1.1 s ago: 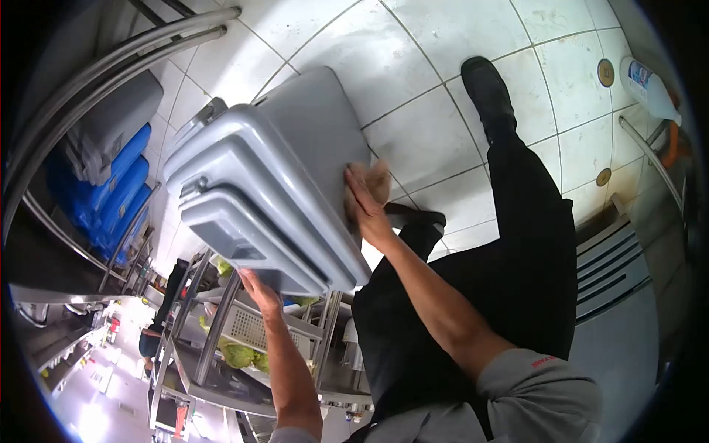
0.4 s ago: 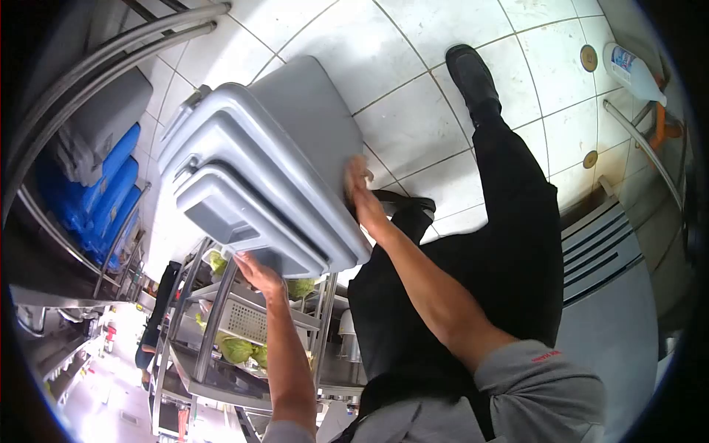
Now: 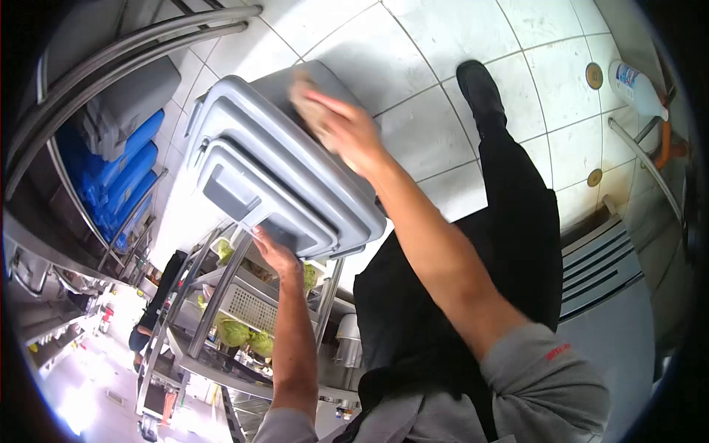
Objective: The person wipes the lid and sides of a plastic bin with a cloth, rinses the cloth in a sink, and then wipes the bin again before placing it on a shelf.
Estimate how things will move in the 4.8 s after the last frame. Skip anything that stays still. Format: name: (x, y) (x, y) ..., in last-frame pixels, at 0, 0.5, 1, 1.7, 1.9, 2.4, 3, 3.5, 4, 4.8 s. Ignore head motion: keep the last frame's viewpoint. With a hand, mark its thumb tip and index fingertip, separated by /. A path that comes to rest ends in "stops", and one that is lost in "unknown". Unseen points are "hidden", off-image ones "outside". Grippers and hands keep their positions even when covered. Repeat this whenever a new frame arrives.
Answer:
gray plastic bin with lid: (282, 172) (282, 165) (283, 170) (300, 159) (299, 157) (309, 143) (306, 139) (278, 159) (221, 160) (158, 181)
brown cloth: (308, 102) (246, 81) (261, 69) (375, 116) (377, 78) (374, 132) (372, 54) (392, 86) (220, 98) (114, 135)
left hand: (254, 230)/(253, 224) (257, 225)/(253, 230) (255, 233)/(258, 225) (276, 223)/(276, 208) (276, 218)/(276, 201) (274, 204)/(283, 184) (269, 195)/(283, 177) (279, 199)/(279, 191) (201, 212)/(205, 214) (191, 214)/(214, 219)
right hand: (321, 117)/(306, 94) (247, 89)/(235, 81) (263, 70)/(253, 64) (370, 129)/(365, 121) (347, 96)/(337, 91) (366, 142)/(369, 127) (364, 61)/(356, 54) (357, 138)/(364, 103) (249, 52)/(267, 38) (122, 135)/(119, 137)

